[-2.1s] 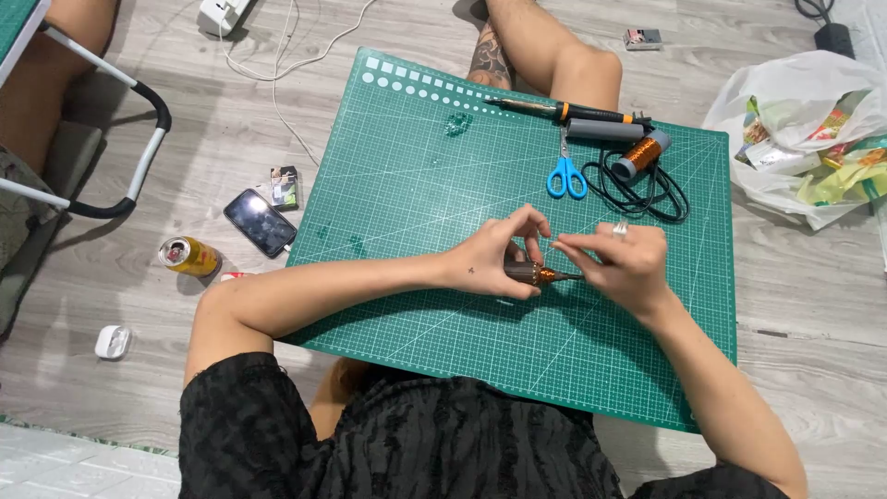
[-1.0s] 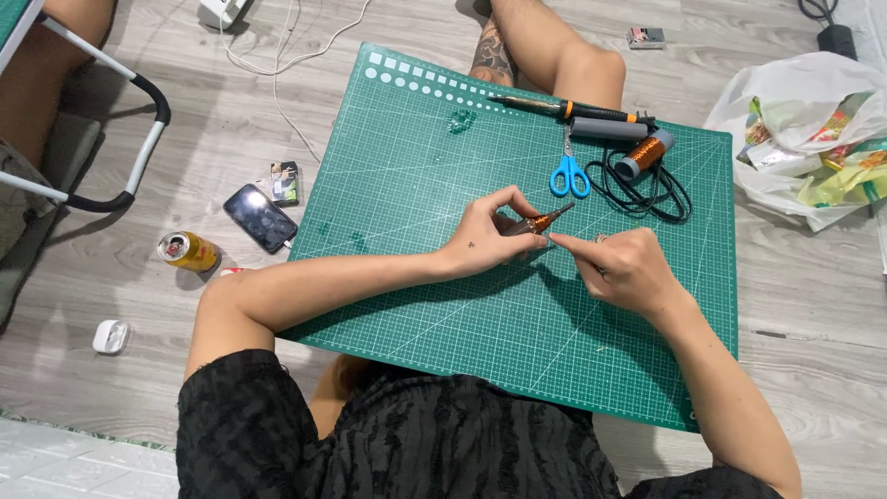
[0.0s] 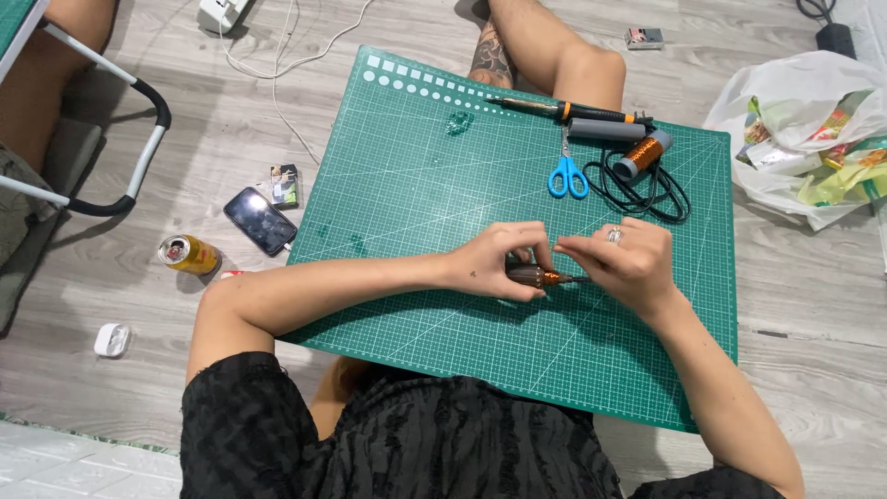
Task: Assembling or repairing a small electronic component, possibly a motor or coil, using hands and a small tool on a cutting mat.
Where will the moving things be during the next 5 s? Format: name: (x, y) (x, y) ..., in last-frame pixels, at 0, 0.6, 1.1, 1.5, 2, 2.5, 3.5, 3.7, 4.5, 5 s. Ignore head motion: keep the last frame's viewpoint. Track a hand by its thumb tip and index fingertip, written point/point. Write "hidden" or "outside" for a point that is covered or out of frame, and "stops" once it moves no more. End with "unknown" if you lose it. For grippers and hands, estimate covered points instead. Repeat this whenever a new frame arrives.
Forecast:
black and orange precision screwdriver: (528, 274) (525, 254) (518, 231) (525, 253) (527, 274) (525, 268) (524, 272) (526, 272) (530, 265) (524, 250)
left hand: (543, 292)/(546, 268) (541, 268)/(543, 245) (538, 241)/(534, 217) (546, 267)/(547, 240) (536, 288)/(553, 245) (539, 283)/(549, 257) (540, 285)/(545, 266) (544, 286)/(545, 265) (540, 284)/(541, 250) (540, 263)/(545, 241)
right hand: (565, 237)/(567, 243) (572, 255)/(565, 254) (571, 234)/(555, 239) (566, 252)/(553, 244) (568, 246)/(567, 253) (556, 256)/(566, 266) (566, 234)/(558, 236) (568, 234)/(564, 235) (569, 235)/(570, 246) (567, 242)/(557, 241)

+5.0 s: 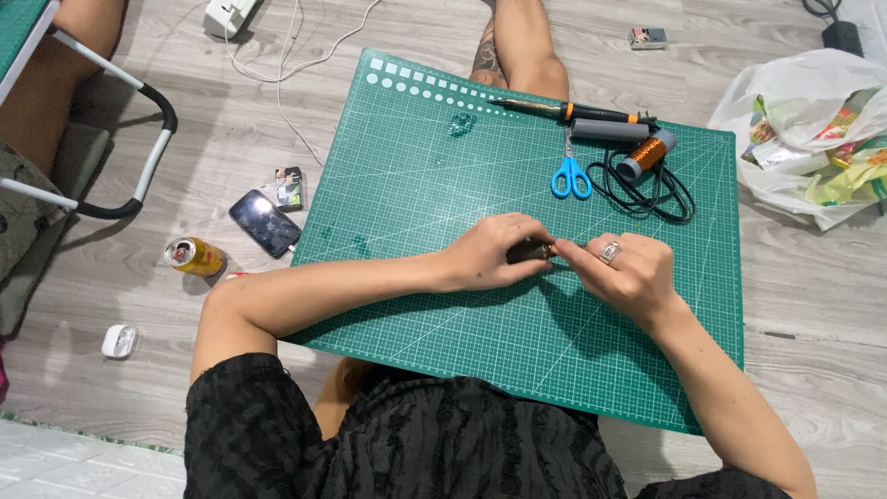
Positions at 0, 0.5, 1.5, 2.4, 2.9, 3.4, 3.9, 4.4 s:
black and orange precision screwdriver: (528, 251) (522, 225) (534, 269) (528, 243) (527, 241) (535, 254) (534, 254) (538, 263)
thin copper wire strand: hidden (550, 232) hidden (557, 256) hidden hidden hidden hidden
left hand: (545, 264)/(549, 241) (543, 233)/(540, 211) (548, 290)/(562, 246) (548, 254)/(545, 236) (548, 251)/(544, 233) (550, 265)/(546, 250) (550, 264)/(545, 251) (553, 271)/(546, 260)
right hand: (571, 242)/(562, 241) (565, 236)/(555, 237) (570, 244)/(603, 253) (564, 255)/(582, 262) (565, 248)/(562, 255) (574, 244)/(584, 256) (579, 248)/(597, 263) (566, 251)/(602, 267)

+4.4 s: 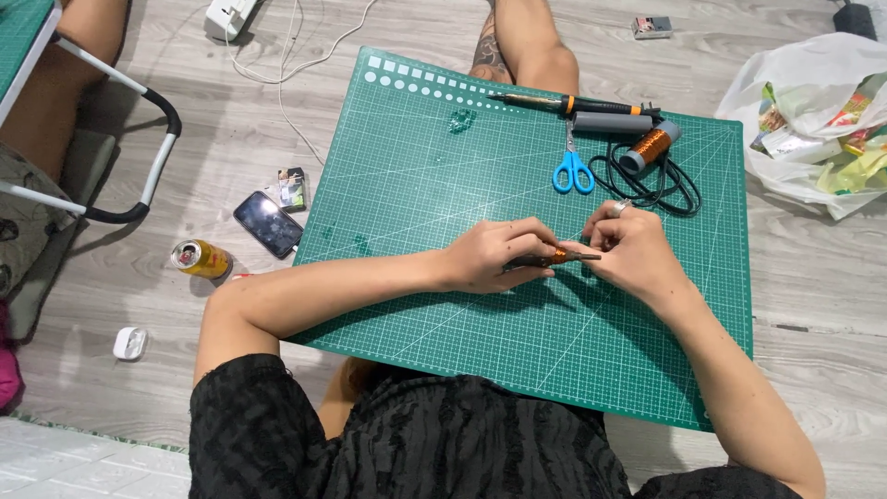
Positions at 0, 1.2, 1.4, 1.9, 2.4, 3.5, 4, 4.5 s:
black and orange precision screwdriver: (536, 259) (540, 264) (542, 266) (541, 267) (541, 266) (535, 259) (535, 232) (532, 223)
left hand: (552, 268)/(545, 256) (552, 276)/(553, 264) (555, 278)/(555, 266) (554, 280)/(553, 268) (554, 280)/(551, 269) (552, 272)/(552, 255) (538, 220)/(551, 212) (544, 220)/(550, 210)
right hand: (565, 247)/(602, 263) (568, 246)/(592, 246) (570, 247)/(596, 254) (571, 246)/(596, 257) (569, 247)/(598, 260) (567, 239)/(597, 240) (573, 222)/(590, 216) (566, 219)/(575, 225)

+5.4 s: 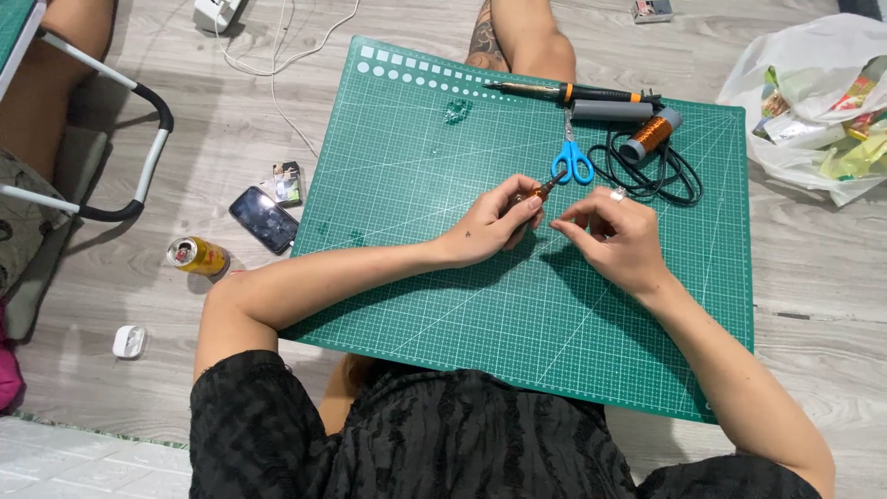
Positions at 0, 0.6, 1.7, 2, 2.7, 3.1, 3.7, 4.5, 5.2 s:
black and orange precision screwdriver: (525, 207) (524, 204) (517, 206) (515, 206) (513, 206) (511, 204) (503, 199) (501, 198) (494, 190)
left hand: (531, 197)/(543, 200) (531, 195)/(543, 198) (527, 184)/(538, 196) (540, 200)/(540, 204) (536, 203)/(533, 210) (535, 201)/(533, 207) (526, 187)/(525, 197) (521, 175)/(520, 187) (513, 163)/(512, 174)
right hand: (559, 219)/(567, 220) (558, 224)/(550, 228) (564, 232)/(562, 231) (566, 232)/(567, 231) (569, 227)/(572, 226) (573, 227)/(577, 222) (553, 224)/(557, 224) (520, 267)/(508, 270) (575, 256)/(553, 263)

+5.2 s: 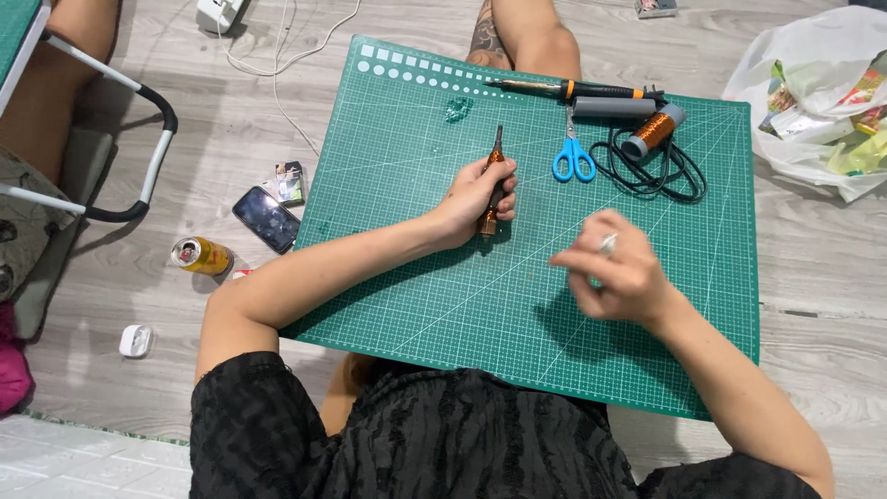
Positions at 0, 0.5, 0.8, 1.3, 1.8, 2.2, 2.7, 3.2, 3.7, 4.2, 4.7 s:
right hand: (575, 254)/(553, 261) (575, 209)/(597, 213) (527, 236)/(526, 232) (529, 228)/(521, 228) (529, 248)/(520, 260) (631, 188)/(603, 199) (524, 241)/(516, 237) (513, 256)/(501, 263) (623, 208)/(597, 202) (528, 238)/(515, 229) (525, 253)/(503, 254)

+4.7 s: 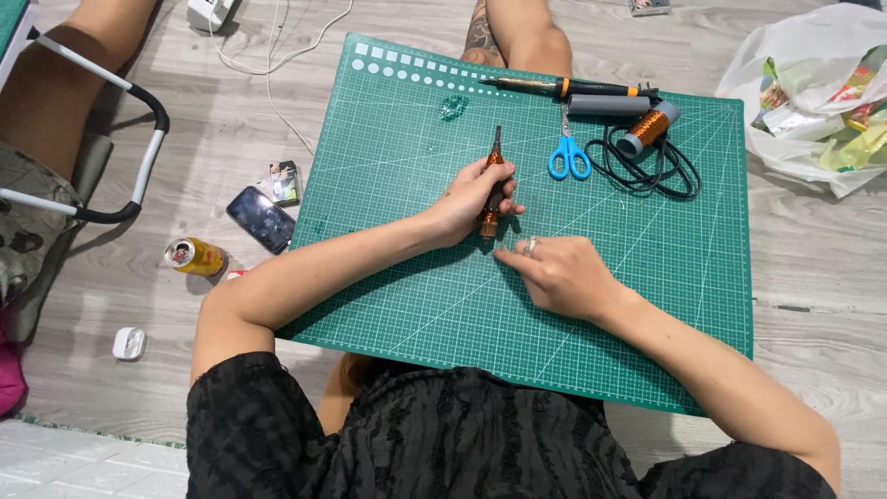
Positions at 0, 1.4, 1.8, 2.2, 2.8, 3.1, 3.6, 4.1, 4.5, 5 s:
black and orange precision screwdriver: (493, 187) (491, 185) (494, 189) (491, 185) (490, 185) (491, 184) (490, 185) (478, 181) (456, 152) (451, 148)
thin copper wire strand: hidden (533, 174) hidden hidden hidden hidden hidden (550, 190) (515, 143) (517, 141)
left hand: (509, 164)/(512, 172) (506, 159)/(511, 168) (514, 164)/(517, 174) (506, 158)/(509, 170) (505, 157)/(507, 167) (505, 157)/(509, 168) (505, 157)/(507, 169) (499, 163)/(495, 172) (480, 137)/(474, 147) (475, 132)/(471, 143)
right hand: (524, 251)/(502, 253) (537, 221)/(525, 222) (535, 219)/(524, 220) (501, 269)/(484, 273) (602, 205)/(571, 189) (532, 234)/(510, 217) (513, 257)/(504, 266) (615, 239)/(610, 251) (691, 200)/(708, 169) (669, 203)/(697, 199)

